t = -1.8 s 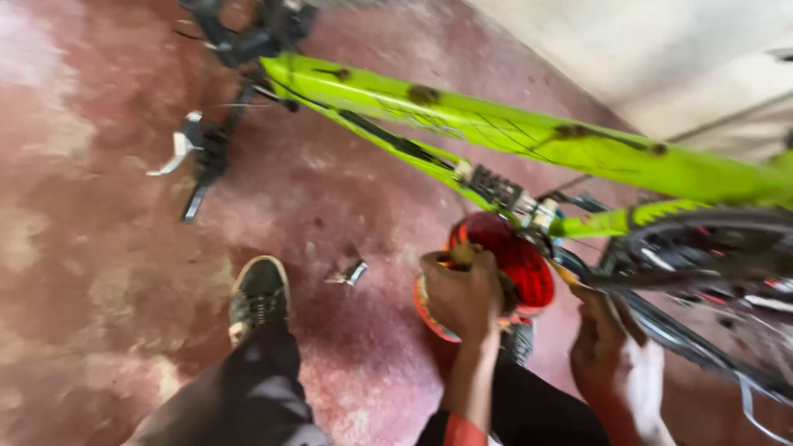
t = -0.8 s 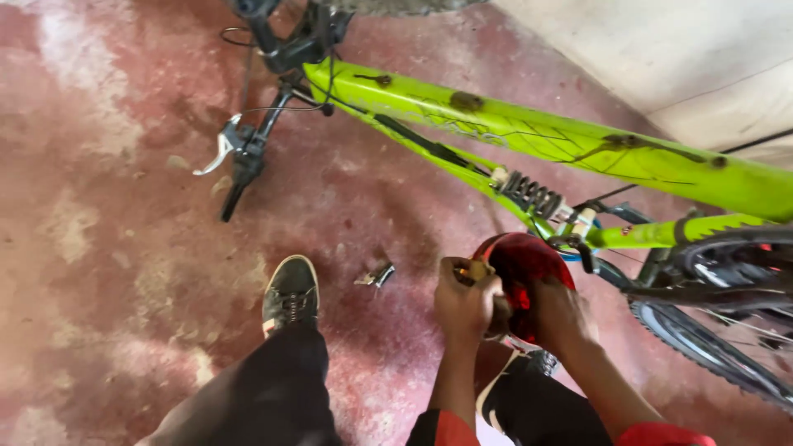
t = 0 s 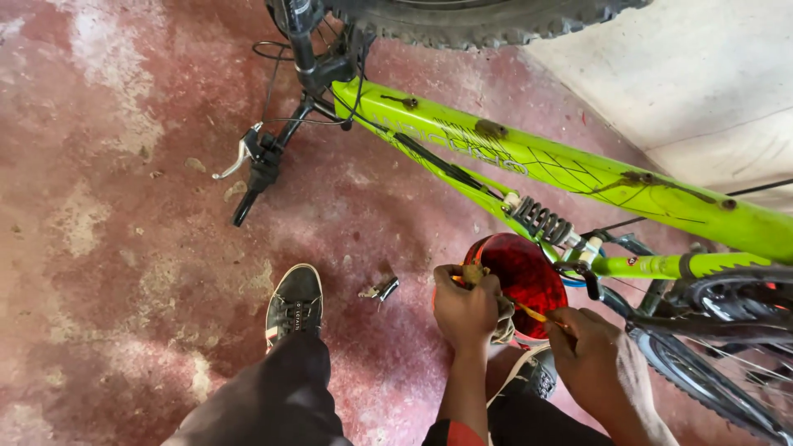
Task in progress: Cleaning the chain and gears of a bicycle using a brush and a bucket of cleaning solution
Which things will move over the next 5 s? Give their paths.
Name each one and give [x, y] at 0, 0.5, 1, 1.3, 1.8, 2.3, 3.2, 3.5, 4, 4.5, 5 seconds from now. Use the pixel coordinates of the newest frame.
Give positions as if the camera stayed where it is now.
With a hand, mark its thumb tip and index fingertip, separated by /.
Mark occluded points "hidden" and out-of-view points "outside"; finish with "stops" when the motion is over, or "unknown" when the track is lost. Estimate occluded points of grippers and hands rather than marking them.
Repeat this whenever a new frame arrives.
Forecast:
red plastic bucket: [513, 285] [461, 259] [467, 244] [470, 241] [473, 235] [473, 236] [474, 238] [478, 246] [522, 312] [549, 360] [540, 357]
orange toothbrush: [530, 312] [518, 286] [535, 252] [528, 241] [547, 237] [547, 215] [554, 227] [539, 226] [525, 341] [531, 351] [537, 362]
brown rag: [494, 305] [454, 276] [462, 268] [466, 264] [467, 254] [469, 259] [467, 263] [467, 269] [495, 313] [510, 349] [506, 348]
left hand: [484, 280]/[469, 276] [451, 266]/[425, 261] [455, 258]/[430, 252] [459, 255]/[432, 248] [465, 248]/[434, 238] [462, 249]/[433, 241] [460, 251]/[431, 240] [462, 254]/[435, 243] [500, 285]/[479, 280] [525, 326]/[517, 313] [522, 321]/[506, 312]
right hand: [554, 331]/[552, 321] [546, 312]/[541, 298] [561, 299]/[553, 266] [560, 285]/[544, 251] [581, 277]/[562, 248] [561, 225]/[556, 223] [567, 234]/[564, 231] [559, 263]/[558, 239] [544, 357]/[539, 349] [533, 384]/[544, 384] [564, 381]/[565, 374]

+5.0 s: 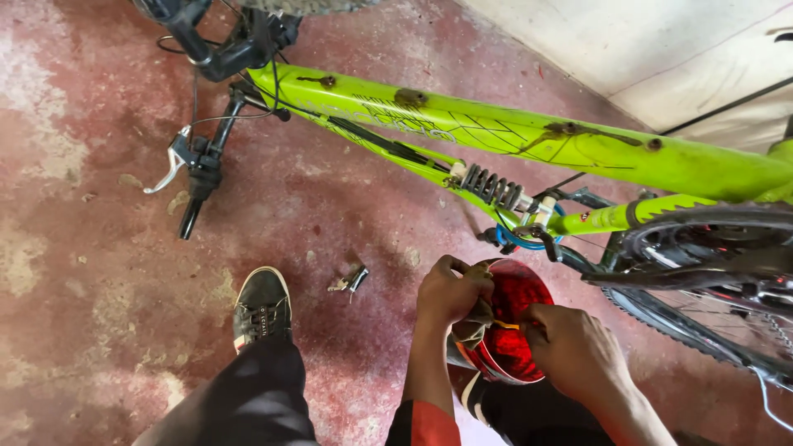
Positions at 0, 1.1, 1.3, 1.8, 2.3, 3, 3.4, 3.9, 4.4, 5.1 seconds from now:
red plastic bucket: [506, 320] [535, 345] [560, 365] [606, 392] [715, 438] [731, 444] [763, 438] outside outside outside
orange toothbrush: [506, 325] hidden hidden [660, 420] [761, 443] [749, 427] [706, 421] [766, 428] outside outside
brown rag: [472, 317] [490, 340] [508, 356] [547, 385] [639, 429] [651, 414] [681, 401] outside outside [762, 400]
left hand: [483, 287]/[468, 281] [511, 320]/[493, 301] [517, 335]/[509, 317] [559, 355]/[548, 332] [644, 400]/[633, 395] [679, 389]/[657, 360] [715, 377]/[685, 349] outside outside outside/[738, 334]
right hand: [533, 339]/[535, 331] [555, 377]/[561, 380] [552, 410]/[555, 406] outside/[683, 430] outside outside/[785, 442] [745, 434]/[744, 438] outside outside outside

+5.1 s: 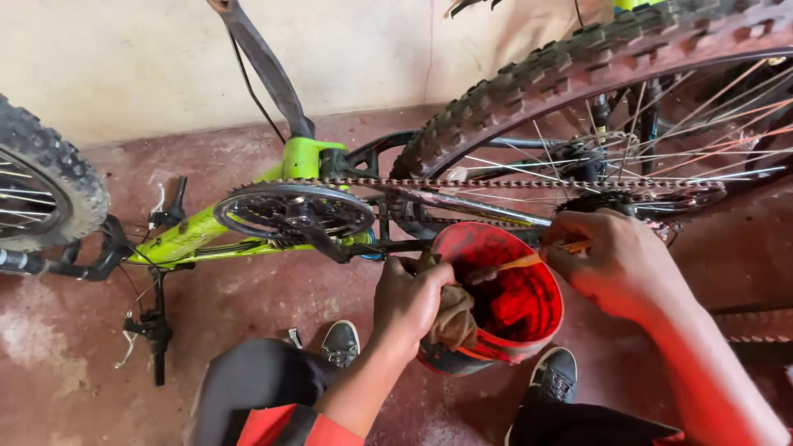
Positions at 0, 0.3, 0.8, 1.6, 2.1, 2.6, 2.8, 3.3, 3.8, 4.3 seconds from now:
red plastic bucket: [492, 295] [513, 292] [511, 278] [508, 279] [506, 279] [507, 273] [509, 274] [509, 274] [505, 275] [490, 280]
orange toothbrush: [523, 261] [541, 247] [567, 215] [547, 184] [618, 184] [682, 180] [689, 181] [656, 185] [645, 191] [623, 207]
brown rag: [451, 312] [464, 313] [471, 301] [465, 294] [465, 292] [466, 290] [468, 291] [465, 285] [461, 270] [446, 265]
left hand: [443, 269]/[433, 277] [456, 272]/[442, 270] [461, 264]/[443, 270] [458, 257]/[443, 255] [460, 253]/[443, 252] [460, 252]/[445, 249] [461, 254]/[446, 251] [460, 244]/[452, 252] [455, 233]/[452, 248] [439, 224]/[441, 250]
right hand: [555, 260]/[552, 242] [566, 241]/[574, 243] [599, 212]/[600, 214] [581, 187]/[586, 193] [655, 191]/[666, 203] [720, 189]/[737, 203] [727, 190]/[742, 202] [695, 194]/[707, 206] [683, 202]/[695, 219] [661, 218]/[671, 232]

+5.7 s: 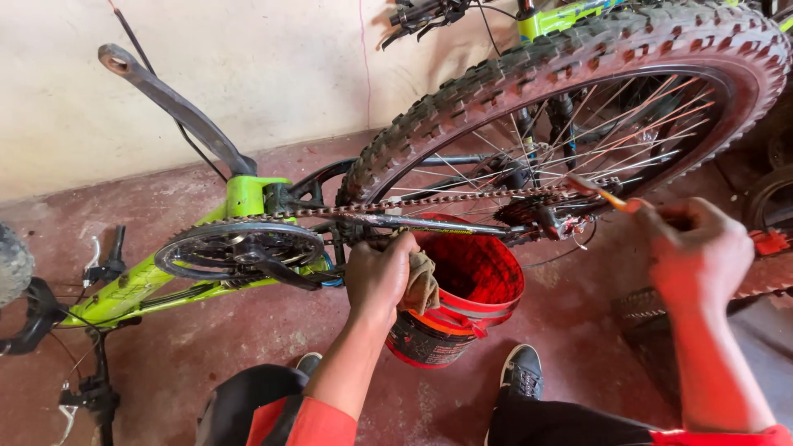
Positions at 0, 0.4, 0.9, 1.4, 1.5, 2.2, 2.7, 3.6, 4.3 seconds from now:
red plastic bucket: [456, 287] [451, 283] [423, 309] [447, 292] [449, 289] [448, 279] [455, 277] stops
orange toothbrush: [607, 196] [494, 204] [390, 215] [454, 215] [475, 212] [631, 183] [542, 203] [614, 196] [491, 205]
left hand: [409, 243]/[416, 268] [409, 244]/[404, 257] [408, 252]/[399, 257] [402, 253]/[399, 263] [399, 252]/[400, 263] [394, 241]/[398, 257] [407, 242]/[403, 251] [406, 243]/[403, 255] [417, 248]/[399, 249]
right hand: [639, 205]/[658, 217] [520, 213]/[537, 221] [419, 226]/[435, 228] [483, 226]/[499, 235] [505, 222]/[524, 236] [663, 197]/[683, 220] [571, 220]/[586, 230] [643, 208]/[665, 233] [520, 225]/[535, 231]

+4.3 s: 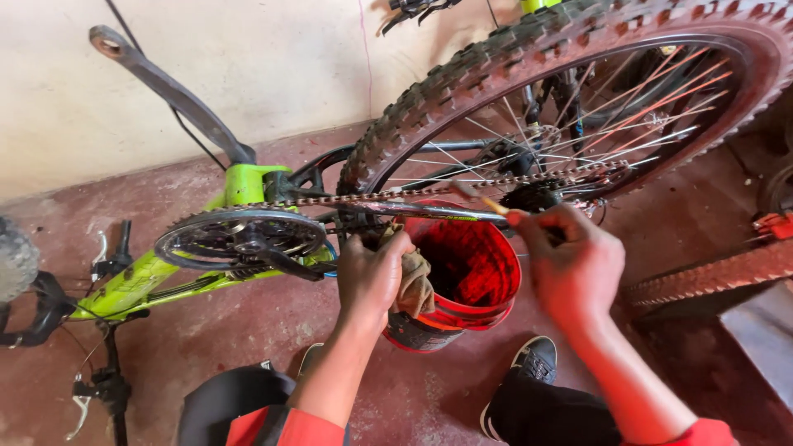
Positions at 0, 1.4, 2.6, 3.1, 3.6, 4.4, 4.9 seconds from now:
red plastic bucket: [456, 273] [452, 275] [458, 280] [442, 294] [442, 281] [406, 316] [315, 318]
orange toothbrush: [491, 204] [607, 189] [636, 193] [442, 224] [435, 210] [489, 241] [414, 250]
brown rag: [414, 281] [415, 282] [420, 285] [412, 291] [414, 302] [351, 332] [220, 347]
bicycle crankset with chainrings: [240, 239] [240, 239] [240, 239] [240, 239] [240, 239] [240, 239] [271, 216]
left hand: [416, 247]/[398, 249] [402, 244]/[402, 257] [406, 245]/[406, 256] [414, 250]/[398, 252] [406, 261]/[392, 263] [351, 296]/[345, 283] [234, 307]/[234, 284]
right hand: [519, 224]/[535, 231] [634, 203]/[660, 229] [664, 208]/[687, 233] [468, 240]/[483, 249] [463, 235]/[475, 237] [479, 253]/[481, 277] [404, 273]/[392, 291]

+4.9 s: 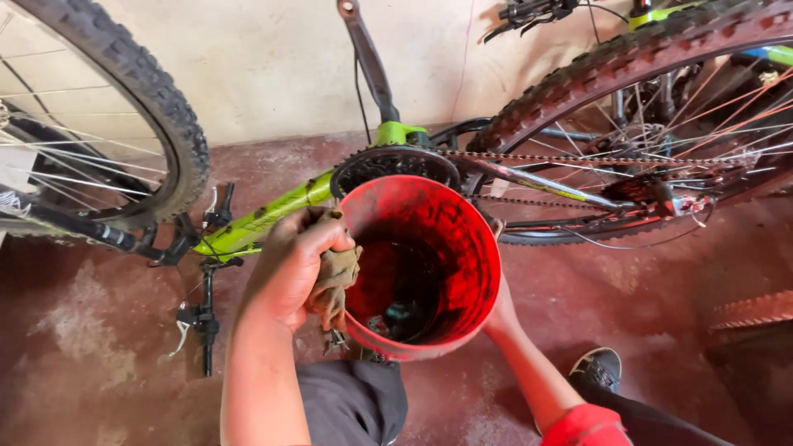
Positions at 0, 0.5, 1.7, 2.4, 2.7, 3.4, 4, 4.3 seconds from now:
red plastic bucket: [414, 268] [395, 254] [391, 252] [384, 255] [382, 254] [382, 249] stops
orange toothbrush: [498, 229] [494, 238] [580, 120] [391, 155] [388, 162] [505, 180] [480, 243] hidden
brown rag: [335, 278] [326, 279] [322, 277] stops
bicycle crankset with chainrings: [395, 167] [404, 162] [420, 156] [408, 151] [398, 150] [408, 156] stops
left hand: [350, 244]/[348, 228] [331, 235]/[325, 231] [322, 231]/[316, 235] [321, 231]/[316, 234] [316, 232]/[317, 225] [324, 231]/[316, 226] [318, 228]/[318, 228] [327, 233]/[317, 226]
right hand: [486, 249]/[471, 266] [489, 238]/[465, 234] [543, 117]/[476, 126] [422, 162]/[412, 122] [420, 150]/[421, 122] [512, 191]/[502, 183] [464, 243]/[454, 239] [452, 257]/[446, 244]

